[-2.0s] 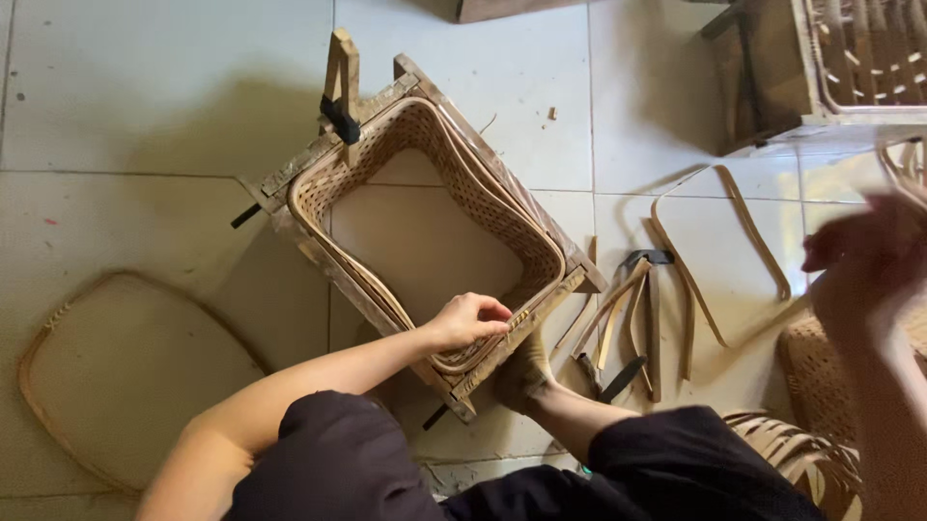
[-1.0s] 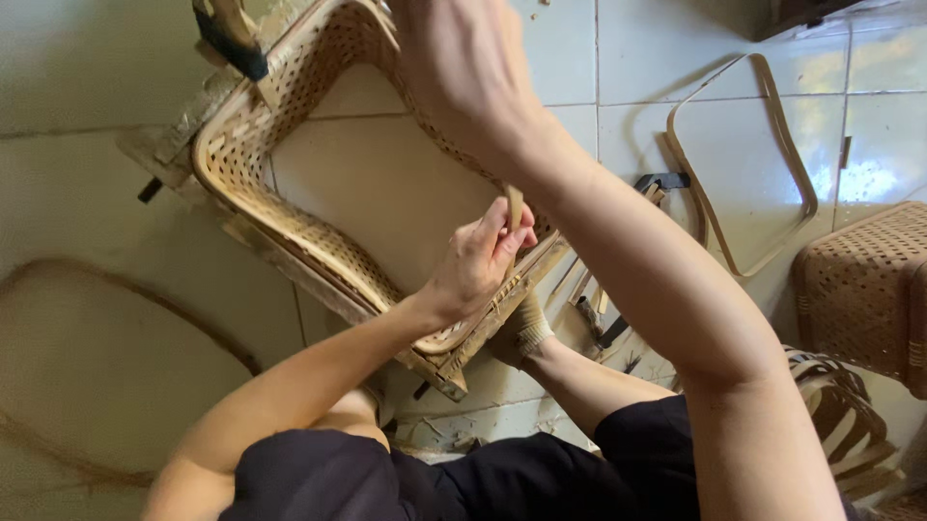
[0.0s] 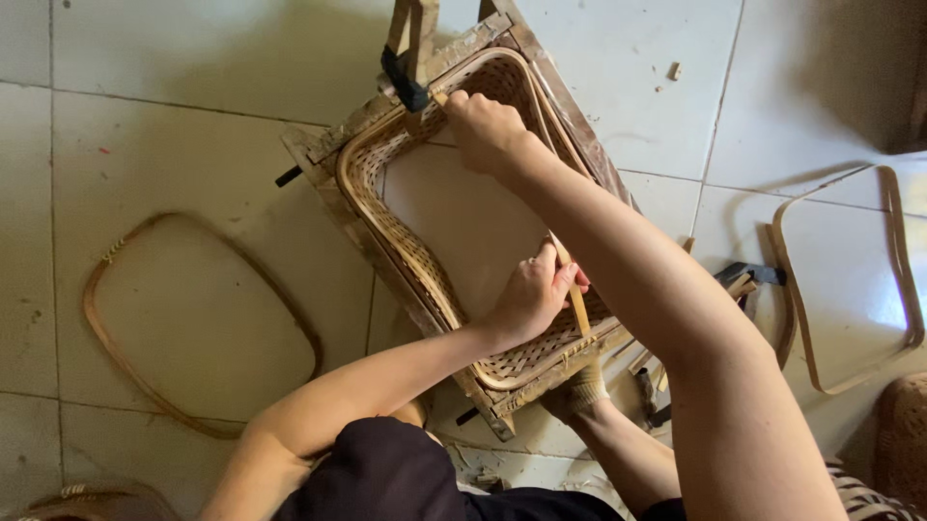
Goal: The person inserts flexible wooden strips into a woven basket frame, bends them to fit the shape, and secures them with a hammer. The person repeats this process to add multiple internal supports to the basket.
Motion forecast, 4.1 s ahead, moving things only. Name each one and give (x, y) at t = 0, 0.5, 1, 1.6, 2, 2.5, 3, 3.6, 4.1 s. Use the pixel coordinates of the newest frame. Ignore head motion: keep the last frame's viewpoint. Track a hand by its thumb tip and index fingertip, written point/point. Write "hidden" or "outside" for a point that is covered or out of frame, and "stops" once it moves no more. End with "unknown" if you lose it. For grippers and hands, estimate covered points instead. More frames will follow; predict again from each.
wooden frame with woven basket: (471, 217) (471, 217) (486, 225) (490, 243) stops
long bamboo strip: (547, 234) (518, 201) (530, 198) stops
long bamboo strip: (788, 304) (788, 304) (770, 372) outside (437, 164) (570, 353) (535, 326) (415, 144) (490, 230)
left hand: (572, 260)/(570, 266) (571, 265)/(557, 273) (555, 390)/(559, 359) (573, 367)/(585, 333) (585, 370)/(579, 355) (579, 348)/(588, 327) (549, 322)/(550, 319) (530, 307)/(531, 320) (529, 308)/(513, 311)
right hand: (473, 138)/(470, 116) (699, 215)/(705, 186) (754, 400)/(758, 399) (898, 427)/(918, 405) (428, 168)/(450, 140) (466, 148)/(485, 132) (438, 166)/(439, 145) (432, 184)/(431, 166) (562, 260)/(550, 229)

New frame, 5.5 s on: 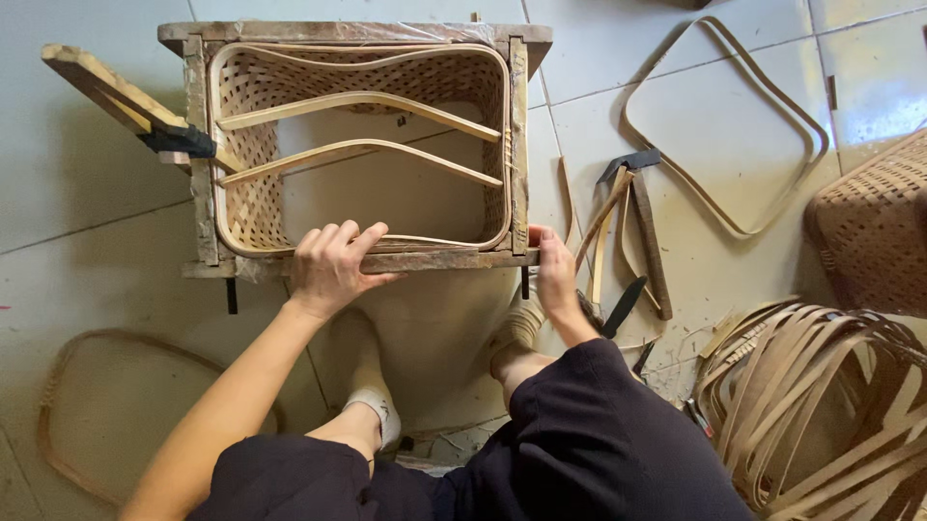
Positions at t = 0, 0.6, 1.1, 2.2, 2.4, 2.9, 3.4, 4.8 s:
wooden frame with woven basket: (362, 148) (367, 184) (354, 160) (360, 170) (351, 155) (357, 150) (368, 172) (368, 146)
hammer with wooden handle: (647, 232) (647, 232) (643, 188) (579, 109) (621, 177) (633, 185) (582, 85) (666, 229)
left hand: (396, 275)/(380, 226) (401, 294)/(390, 239) (412, 255)/(394, 211) (398, 89)/(357, 32) (405, 262)/(397, 199) (398, 273)/(401, 223) (391, 82)/(356, 41) (427, 276)/(423, 220)
right hand: (552, 230)/(529, 228) (556, 239)/(537, 239) (639, 201)/(658, 191) (550, 111)/(506, 69) (575, 187)/(504, 174) (562, 198)/(501, 183) (549, 97)/(492, 69) (615, 136)/(617, 131)

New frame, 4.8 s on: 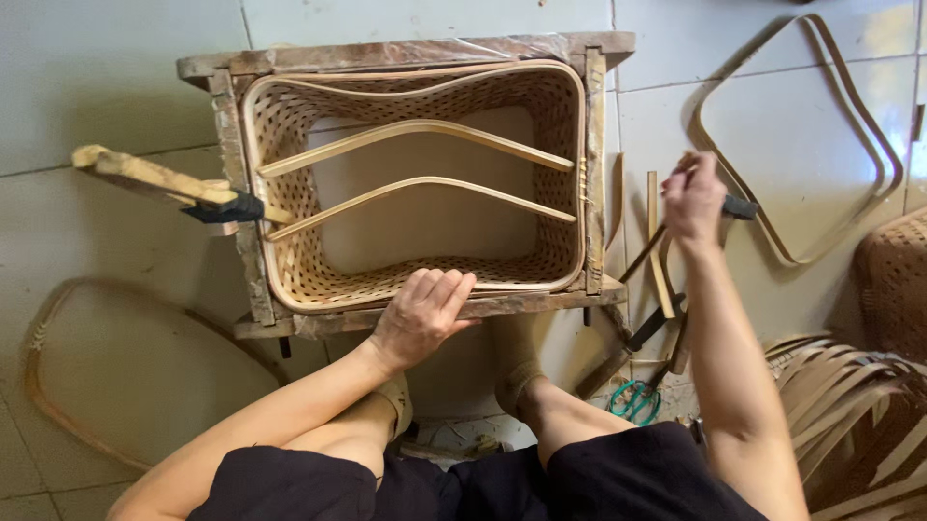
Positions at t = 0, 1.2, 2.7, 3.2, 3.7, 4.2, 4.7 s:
dark-bladed knife with wooden handle: (627, 347) (627, 347) (645, 352) (632, 361) (654, 313) (658, 299) (624, 326)
left hand: (466, 324)/(468, 273) (447, 307)/(453, 260) (467, 306)/(470, 278) (458, 305)/(474, 291) (460, 306)/(466, 293) stops
right hand: (678, 168)/(681, 162) (667, 205)/(662, 209) (655, 329)/(661, 328) (578, 342)/(567, 293) (545, 306)/(519, 282) (545, 306)/(519, 286) (542, 317)/(522, 282)

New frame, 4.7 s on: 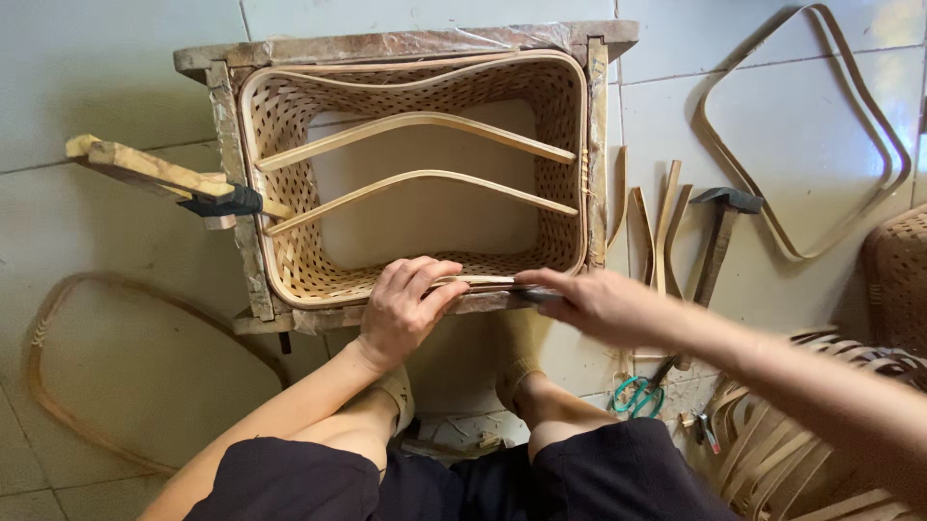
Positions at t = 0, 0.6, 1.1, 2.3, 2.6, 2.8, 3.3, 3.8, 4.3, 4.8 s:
dark-bladed knife with wooden handle: (623, 318) (610, 341) (627, 351) (613, 362) stops
short bamboo strip: (645, 243) (645, 243) (645, 243) (642, 251) (652, 249) (680, 215) (559, 195) (551, 190) stops
left hand: (455, 294)/(461, 282) (457, 296)/(458, 284) (470, 307)/(467, 268) (480, 314)/(487, 269) (474, 318)/(482, 277) (474, 318)/(482, 277) (478, 321)/(481, 287) (477, 321)/(480, 288) (483, 167)/(479, 143) (464, 69)/(454, 59)
right hand: (539, 309)/(520, 274) (538, 331)/(527, 281) (542, 330)/(538, 268) (636, 215)/(648, 196) (648, 203)/(650, 198) (717, 154)/(708, 152) (564, 52)/(546, 74) (546, 62)/(538, 84) (529, 85)/(526, 97) (518, 94)/(524, 99)

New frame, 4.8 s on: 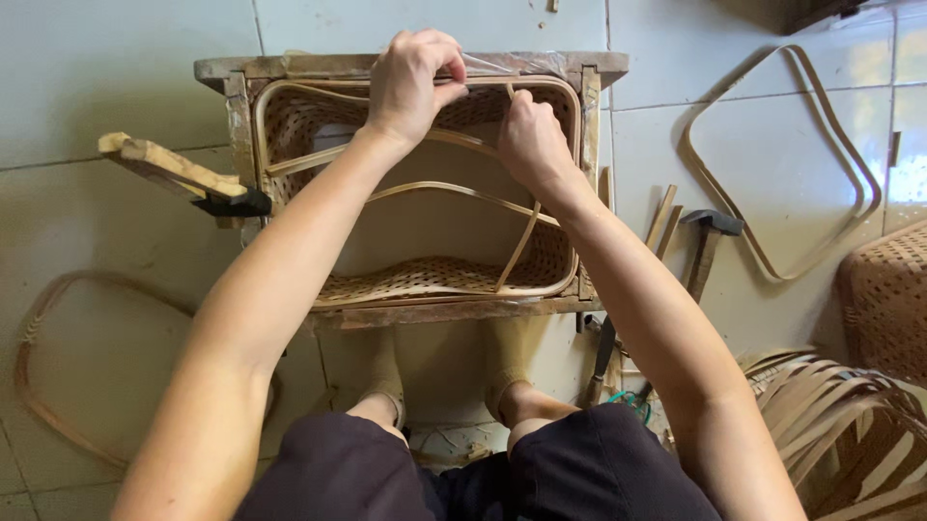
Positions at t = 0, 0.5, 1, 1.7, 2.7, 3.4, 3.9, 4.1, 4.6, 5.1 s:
wooden frame with woven basket: (417, 192) (430, 181) (480, 197) (426, 196) (425, 192) (425, 195) (422, 177) (424, 176) (428, 176) (425, 212)
wooden clamp with black band: (196, 178) (196, 178) (196, 178) (196, 178) (196, 178) (196, 178) (196, 178) (196, 178) (196, 178) (185, 212)
short bamboo strip: (537, 205) (527, 222) (532, 170) stops
short bamboo strip: (605, 188) (605, 188) (612, 226) (557, 192) (496, 205) (496, 208) (569, 304) stops
left hand: (463, 88)/(454, 79) (503, 132)/(505, 113) (519, 342)/(529, 280) (443, 332)/(451, 273) (438, 333)/(444, 293) (454, 213)/(447, 202) (428, 285)/(438, 251) (431, 281)/(438, 253) (431, 285)/(436, 270) (89, 209)/(90, 178)
right hand: (513, 112)/(518, 118) (508, 118)/(513, 112) (601, 199)/(616, 194) (574, 66)/(556, 71) (479, 95)/(480, 104) (489, 107)/(481, 105) (559, 253)/(545, 245) (614, 236)/(604, 236) (627, 226)/(621, 226) (598, 187)/(599, 175)

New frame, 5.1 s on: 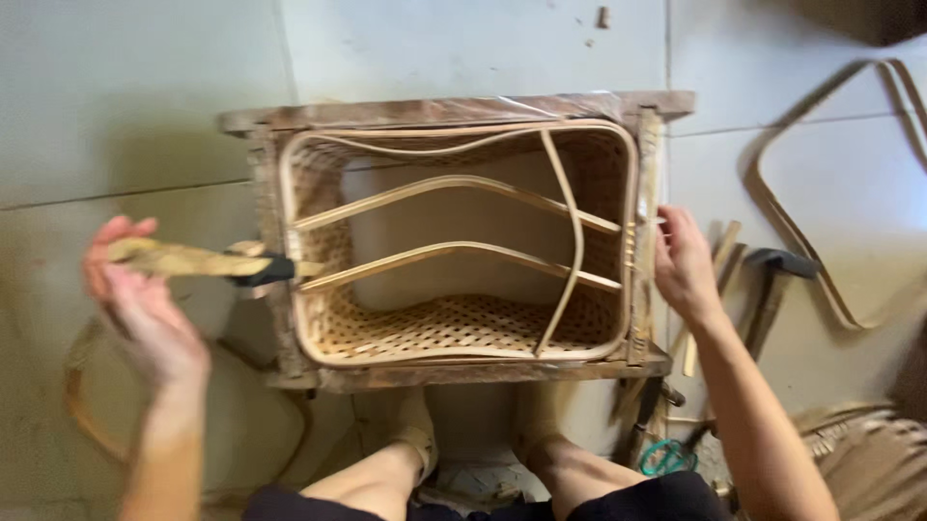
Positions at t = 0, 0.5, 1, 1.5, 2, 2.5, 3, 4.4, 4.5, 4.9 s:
wooden frame with woven basket: (458, 243) (480, 224) (489, 218) (489, 210) (488, 210) (475, 238) (473, 238) (457, 242) stops
wooden clamp with black band: (210, 265) (236, 237) (139, 276) outside (191, 276) (201, 282) stops
rectangular bent bamboo hoop: (847, 192) (847, 192) (847, 192) (847, 192) (847, 192) (847, 192) (847, 192) (879, 156) (810, 233) (611, 181)
left hand: (112, 272)/(115, 233) (183, 234)/(195, 201) (144, 273)/(127, 193) (155, 230)/(154, 242) (221, 198)/(192, 171) (289, 250)/(297, 226) (253, 235)/(242, 223) (418, 244)/(402, 236) (528, 255)/(558, 256) (435, 289)/(469, 271)
right hand: (649, 228)/(651, 213) (635, 237)/(641, 204) (642, 227)/(643, 203) (645, 226)/(637, 228) (639, 230)/(635, 221) (648, 237)/(640, 235) (709, 207)/(694, 209) (776, 203)/(778, 205) (683, 236)/(690, 227) (748, 194)/(786, 145)

